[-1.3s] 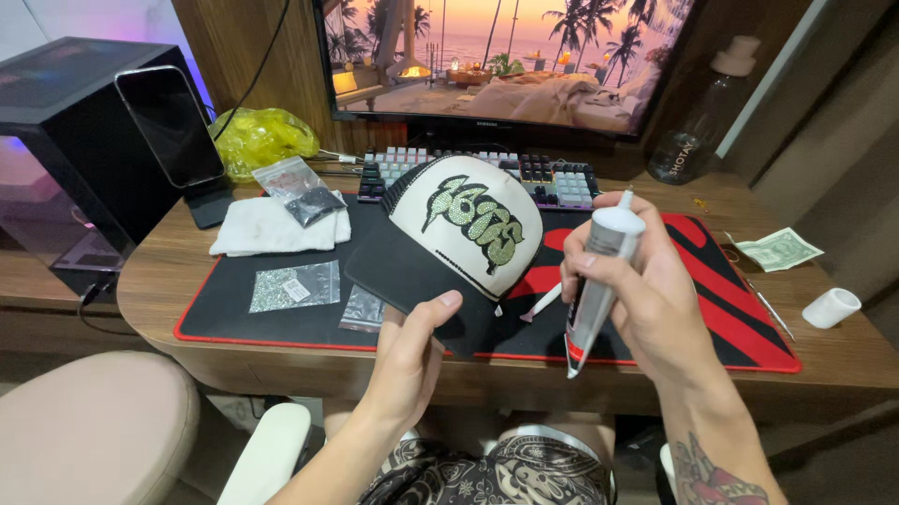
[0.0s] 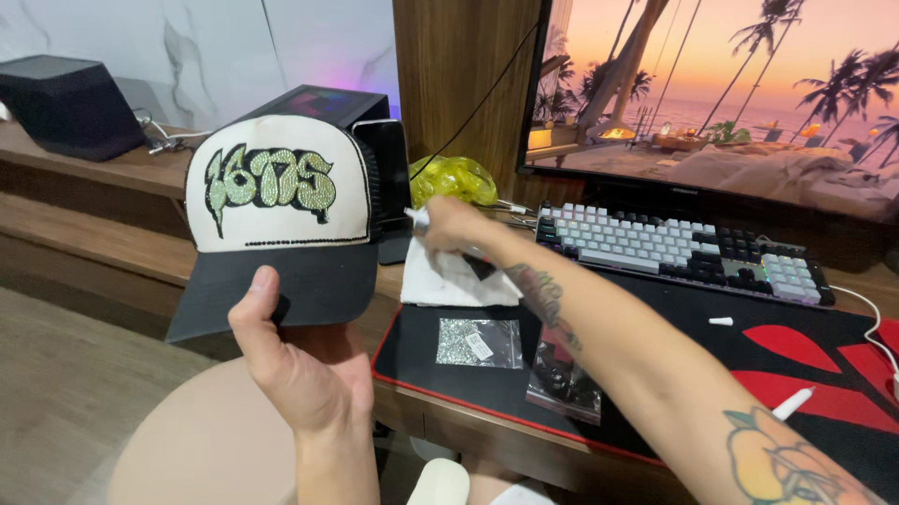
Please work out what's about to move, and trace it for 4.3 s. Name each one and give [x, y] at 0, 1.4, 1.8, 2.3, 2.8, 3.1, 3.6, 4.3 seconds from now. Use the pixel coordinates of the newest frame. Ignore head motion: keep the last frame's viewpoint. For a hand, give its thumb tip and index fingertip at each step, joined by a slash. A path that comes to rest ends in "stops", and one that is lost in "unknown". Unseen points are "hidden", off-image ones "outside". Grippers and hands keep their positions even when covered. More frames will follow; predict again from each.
black and white trucker cap: [284, 224] [330, 228] [428, 223] [452, 231] [467, 238] [479, 241] [467, 239] [522, 263]
B-7000 glue tube: [421, 219] [710, 143] [876, 234] outside [753, 295] [731, 297] [675, 291] [894, 355]
folded white tissue: [452, 278] [633, 188] [820, 297] [872, 299] [796, 357] [782, 353] [722, 340] [741, 333]
left hand: [262, 280]/[255, 225] [277, 300]/[270, 216] [380, 298]/[374, 207] [399, 293]/[400, 226] [440, 293]/[410, 207] [446, 294]/[433, 216] [431, 291]/[425, 219] [498, 312]/[482, 237]
right hand: [421, 242]/[425, 236] [658, 154]/[671, 129] [829, 254]/[830, 232] outside/[873, 223] [750, 324]/[734, 281] [730, 327]/[718, 291] [674, 316]/[664, 287] [828, 316]/[859, 319]

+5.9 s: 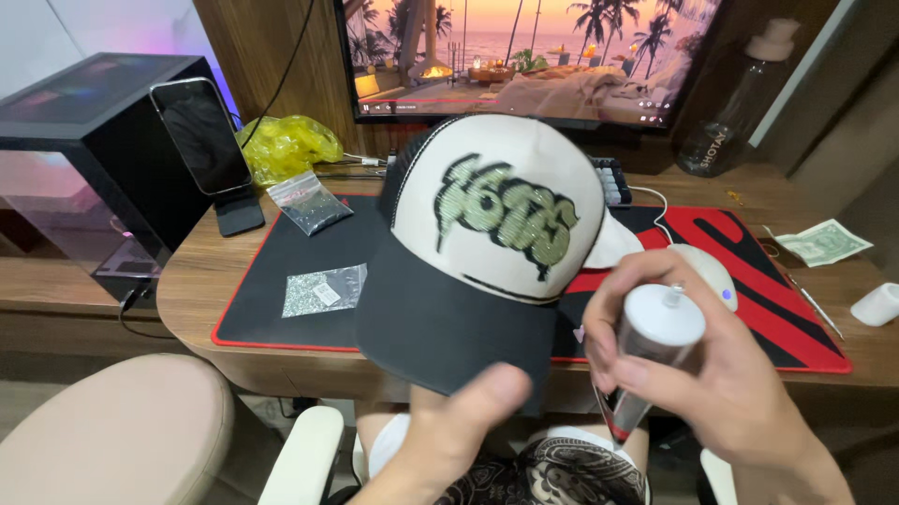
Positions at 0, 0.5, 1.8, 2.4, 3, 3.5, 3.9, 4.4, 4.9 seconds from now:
black and white trucker cap: [478, 260] [519, 268] [562, 301] stops
B-7000 glue tube: [643, 358] [755, 308] [787, 337] [774, 346] stops
left hand: [515, 379]/[480, 311] [523, 385]/[506, 299] [540, 480]/[544, 391] [543, 409]/[547, 331] [540, 412]/[550, 340] stops
right hand: [606, 364]/[613, 308] [769, 348]/[754, 346] [677, 357]/[656, 291] [657, 362]/[638, 309] [641, 359]/[635, 313] [639, 358]/[639, 325] [646, 361]/[641, 329] [642, 359]/[634, 313] [636, 355]/[635, 314]

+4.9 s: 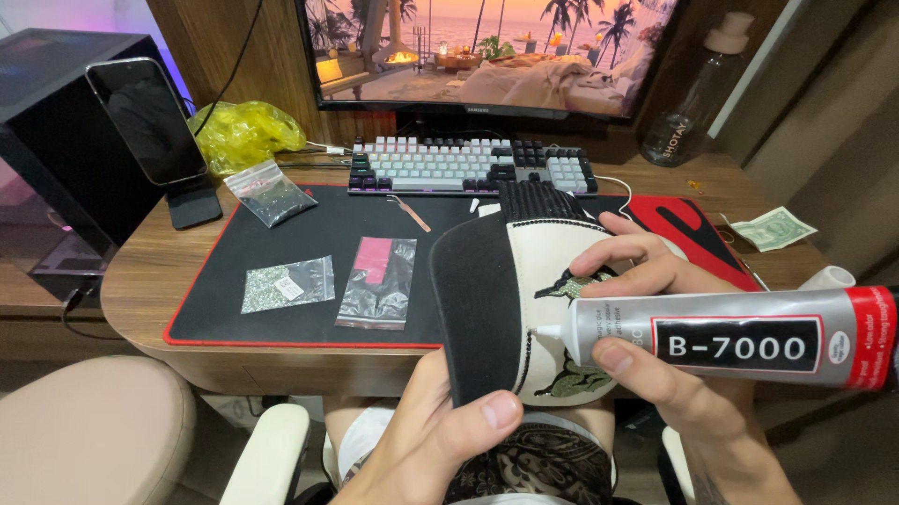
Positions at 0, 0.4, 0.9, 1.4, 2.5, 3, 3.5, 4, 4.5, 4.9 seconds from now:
B-7000 glue tube: [722, 337] [724, 339] [723, 339] [728, 338] [732, 336] [734, 336] [739, 336] [739, 336] [738, 335] [750, 316]
right hand: [594, 346]/[593, 305] [598, 350]/[588, 312] [595, 350]/[595, 304] [595, 347]/[593, 308] [597, 344]/[598, 305] [596, 342]/[597, 303] [600, 342]/[606, 304] [599, 338]/[605, 302] [598, 334]/[604, 299] [649, 314]/[637, 245]

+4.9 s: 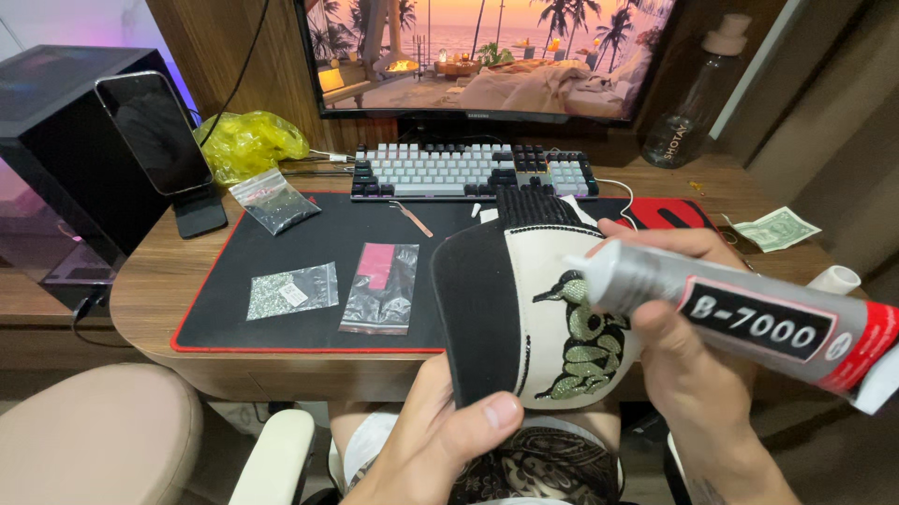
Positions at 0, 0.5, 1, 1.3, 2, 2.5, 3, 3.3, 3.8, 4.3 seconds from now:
black and white trucker cap: [528, 299] [353, 236] [199, 208] [214, 213] [231, 215] [261, 216] [300, 222] [302, 222] [306, 221] [310, 223]
B-7000 glue tube: [737, 316] [719, 236] [624, 196] [616, 243] [620, 285] stops
white rhinestone picker pen with pink end: hidden [567, 301] [567, 301] [567, 301] [557, 308] [542, 252] [529, 240] [519, 226] stops
left hand: [499, 412]/[508, 336] [273, 276]/[301, 218] [86, 226]/[119, 170] [114, 226]/[146, 169] [137, 228]/[150, 176] [171, 233]/[207, 178] [241, 248]/[261, 193] [246, 247]/[264, 196] [247, 247]/[270, 194] [254, 247]/[272, 194]
right hand: [645, 315]/[634, 247] [658, 190]/[694, 152] [598, 196]/[652, 116] [610, 265]/[615, 221] [585, 299]/[557, 300] [530, 252]/[541, 250] [490, 256]/[489, 253] stops

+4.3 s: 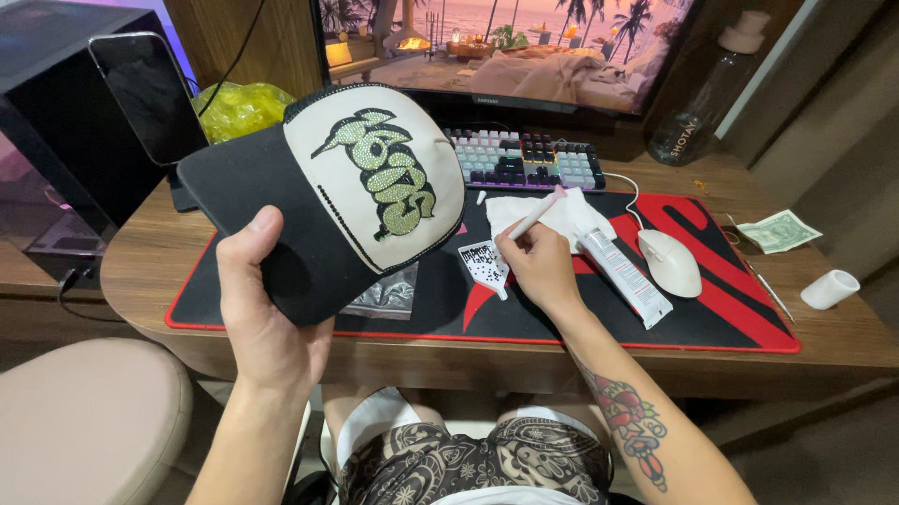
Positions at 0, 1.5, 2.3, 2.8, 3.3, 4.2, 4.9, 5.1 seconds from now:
black and white trucker cap: [326, 198] [510, 271] [509, 270] [508, 269] [506, 269] [508, 269] [509, 269] [483, 245]
white rhinestone picker pen with pink end: [532, 215] [706, 353] [698, 348] [692, 345] [691, 344] [691, 340] [710, 322] [728, 269]
left hand: [268, 220]/[287, 165] [537, 396]/[538, 306] [530, 400]/[522, 315] [530, 396]/[529, 308] [528, 397]/[517, 304] [529, 394]/[532, 307] [528, 384]/[546, 311] [476, 330]/[472, 274]
right hand: [501, 239]/[498, 249] [574, 313]/[578, 306] [565, 311]/[570, 301] [561, 310]/[568, 301] [560, 311]/[567, 301] [563, 309]/[566, 301] [585, 300]/[584, 297] [637, 259]/[629, 262]

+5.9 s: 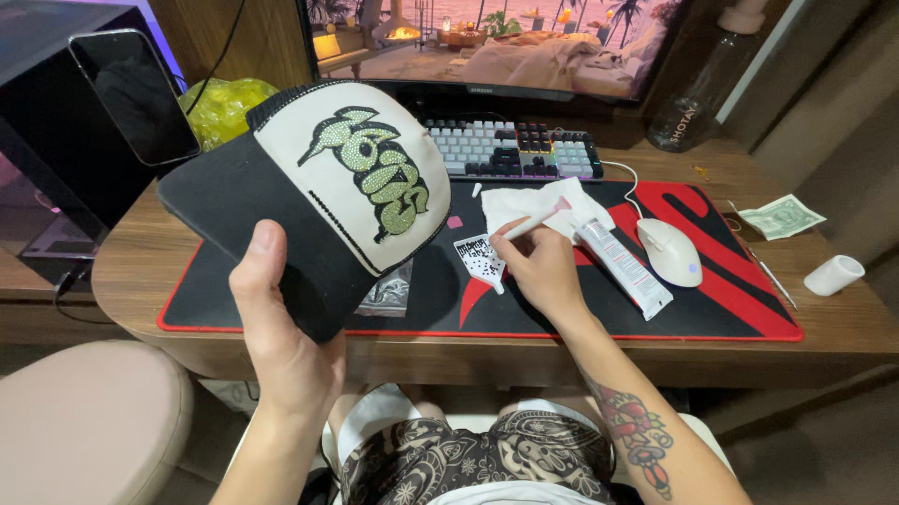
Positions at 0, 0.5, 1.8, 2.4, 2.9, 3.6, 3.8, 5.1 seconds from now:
black and white trucker cap: [316, 201] [321, 201] [339, 211] [340, 210] [342, 211] [479, 252] stops
white rhinestone picker pen with pink end: [531, 222] [531, 219] [531, 220] [527, 220] [535, 217] [659, 276] [657, 293] [644, 294]
left hand: [261, 233]/[300, 170] [270, 233]/[305, 173] [289, 225]/[336, 177] [290, 227]/[337, 178] [298, 225]/[344, 178] [488, 344]/[521, 291] [503, 360]/[529, 298] [498, 360]/[520, 287]
right hand: [496, 241]/[493, 247] [499, 237]/[499, 241] [499, 240]/[499, 234] [498, 241]/[498, 238] [505, 233]/[504, 230] [544, 261]/[550, 264] [541, 272]/[546, 268] [530, 279]/[534, 272]

